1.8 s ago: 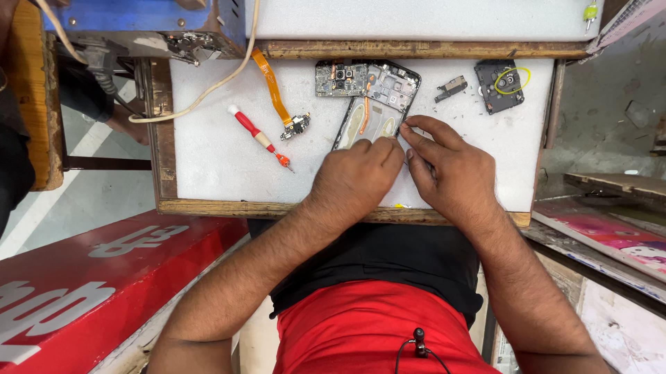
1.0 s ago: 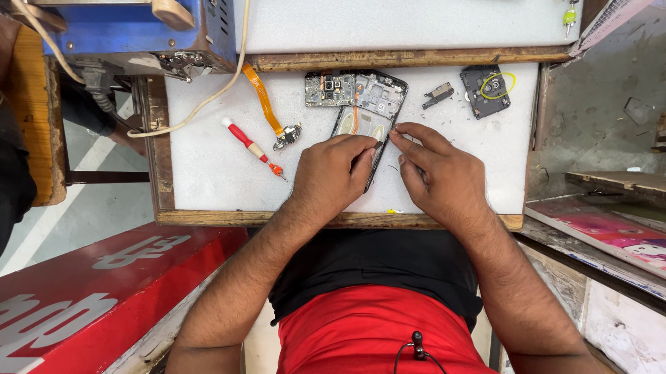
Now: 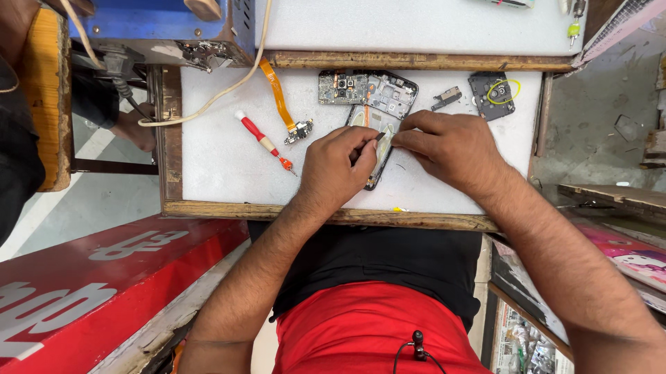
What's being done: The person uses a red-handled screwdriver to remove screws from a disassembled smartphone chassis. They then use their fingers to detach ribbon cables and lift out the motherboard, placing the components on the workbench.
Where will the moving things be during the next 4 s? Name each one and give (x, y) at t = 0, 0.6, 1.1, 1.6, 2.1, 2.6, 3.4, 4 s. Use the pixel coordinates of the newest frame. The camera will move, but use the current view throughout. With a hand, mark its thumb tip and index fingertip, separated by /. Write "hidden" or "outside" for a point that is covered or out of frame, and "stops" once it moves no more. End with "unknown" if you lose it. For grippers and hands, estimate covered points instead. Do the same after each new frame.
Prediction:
thin metal scraper blade: (379, 137) (379, 136) (385, 140) (392, 137) (392, 139) (378, 129) stops
left hand: (373, 145)/(374, 135) (374, 143)/(376, 133) (378, 146)/(377, 139) (388, 149)/(387, 135) (386, 151)/(386, 136) (375, 139)/(376, 118) (375, 141)/(374, 121) (374, 143)/(373, 124)
right hand: (403, 148)/(397, 140) (407, 145)/(397, 137) (520, 115)/(518, 120) (607, 175)/(597, 162) (399, 146)/(399, 122) (395, 133)/(402, 130) (393, 155)/(396, 153) (388, 153)/(393, 148)

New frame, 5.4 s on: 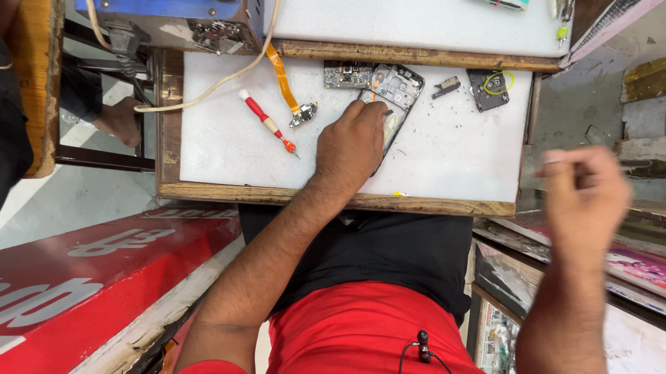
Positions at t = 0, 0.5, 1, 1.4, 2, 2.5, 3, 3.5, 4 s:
thin metal scraper blade: (388, 112) (388, 113) (386, 113) (387, 112) (388, 110) (387, 113) (377, 134) (380, 144) (383, 153)
left hand: (383, 121)/(382, 109) (384, 120)/(382, 108) (381, 119)/(381, 105) (383, 120)/(381, 107) (385, 114)/(384, 104) (383, 117)/(381, 108) (370, 145)/(369, 136) (376, 166)/(375, 153) (371, 156)/(382, 145)
right hand: (552, 159)/(553, 168) (618, 149)/(624, 140) (394, 139)/(400, 132) (398, 138)/(400, 136) (390, 170)/(393, 148) (385, 160)/(390, 151) (410, 143)/(405, 124) stops

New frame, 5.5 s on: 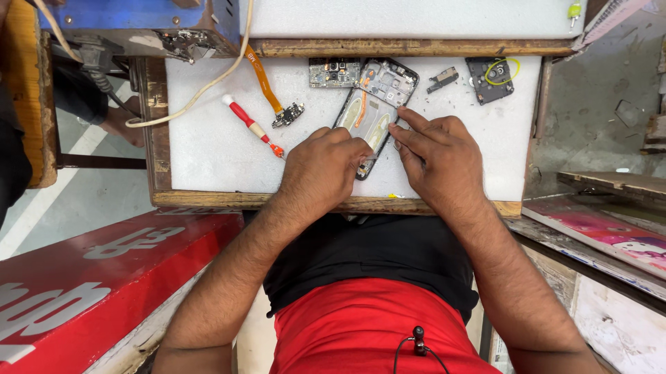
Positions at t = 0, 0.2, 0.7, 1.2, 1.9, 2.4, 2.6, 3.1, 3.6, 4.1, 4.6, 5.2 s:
thin metal scraper blade: (370, 158) (370, 165) (369, 158) (366, 160) (362, 137) stops
left hand: (359, 157)/(365, 154) (359, 163)/(366, 163) (359, 160)/(366, 154) (357, 156)/(363, 151) (355, 141)/(355, 134) stops
right hand: (399, 147)/(392, 128) (399, 147)/(393, 129) (397, 146)/(390, 128) (393, 147)/(388, 126) (378, 172)/(383, 168) (375, 167)/(378, 159) (377, 179)/(379, 171) (375, 165)/(376, 156) (366, 175)/(367, 158) (369, 177)/(368, 157) (365, 180)/(366, 161) (362, 184)/(366, 161)

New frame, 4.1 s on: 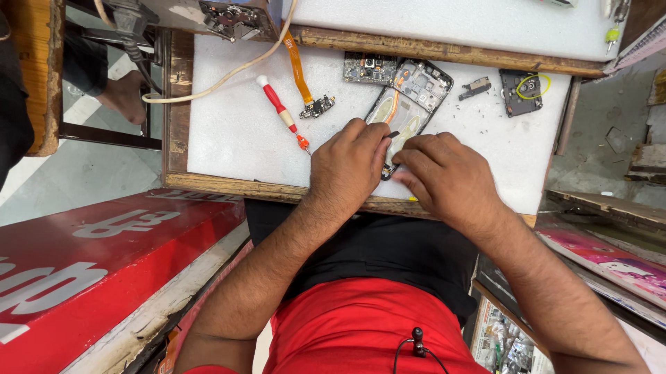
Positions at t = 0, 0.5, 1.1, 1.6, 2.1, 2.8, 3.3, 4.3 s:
left hand: (388, 143)/(385, 132) (388, 143)/(384, 132) (388, 143)/(385, 130) (387, 143)/(384, 130) (388, 144)/(385, 130) (385, 150)/(386, 138) (395, 158)/(404, 149) (416, 151)/(414, 143)
right hand: (397, 179)/(400, 159) (393, 181)/(397, 163) (389, 185)/(397, 162) (401, 158)/(408, 151) (398, 171)/(400, 162) (405, 169)/(411, 149) (439, 150)/(420, 131) (453, 150)/(438, 116)

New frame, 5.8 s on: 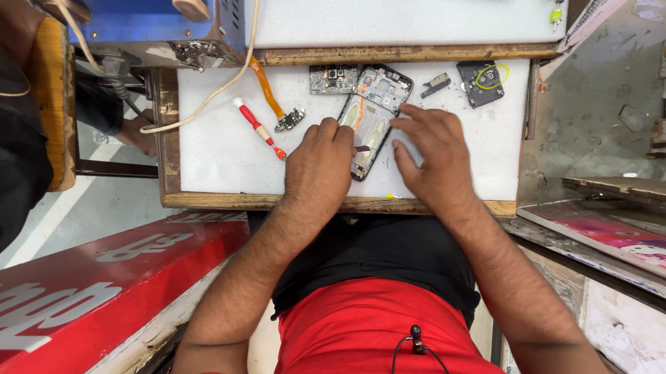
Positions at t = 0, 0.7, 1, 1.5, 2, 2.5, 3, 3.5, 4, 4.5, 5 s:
left hand: (353, 151)/(346, 143) (369, 166)/(369, 151) (365, 163)/(365, 147) (366, 166)/(364, 150) (364, 160)/(367, 153) (363, 160)/(364, 147) (367, 161)/(367, 148) (368, 162)/(368, 149) (367, 163)/(367, 151) (366, 159)/(368, 149) (369, 157)/(368, 143)
right hand: (398, 145)/(395, 123) (391, 147)/(385, 130) (388, 148)/(386, 130) (384, 153)/(386, 132) (390, 148)/(385, 131) stops

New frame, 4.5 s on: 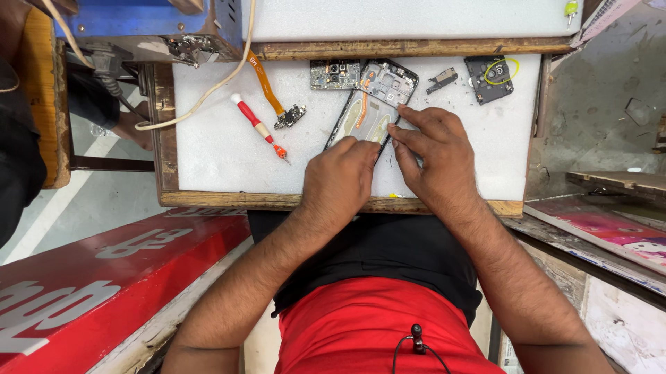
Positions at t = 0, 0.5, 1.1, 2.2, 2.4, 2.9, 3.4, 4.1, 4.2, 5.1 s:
right hand: (398, 144)/(393, 127) (400, 144)/(393, 127) (402, 144)/(395, 127) (406, 146)/(399, 129) (404, 146)/(397, 128) (403, 145)/(396, 128) (402, 143)/(396, 122) (394, 148)/(390, 140) (396, 146)/(395, 136) (414, 154)/(397, 125)

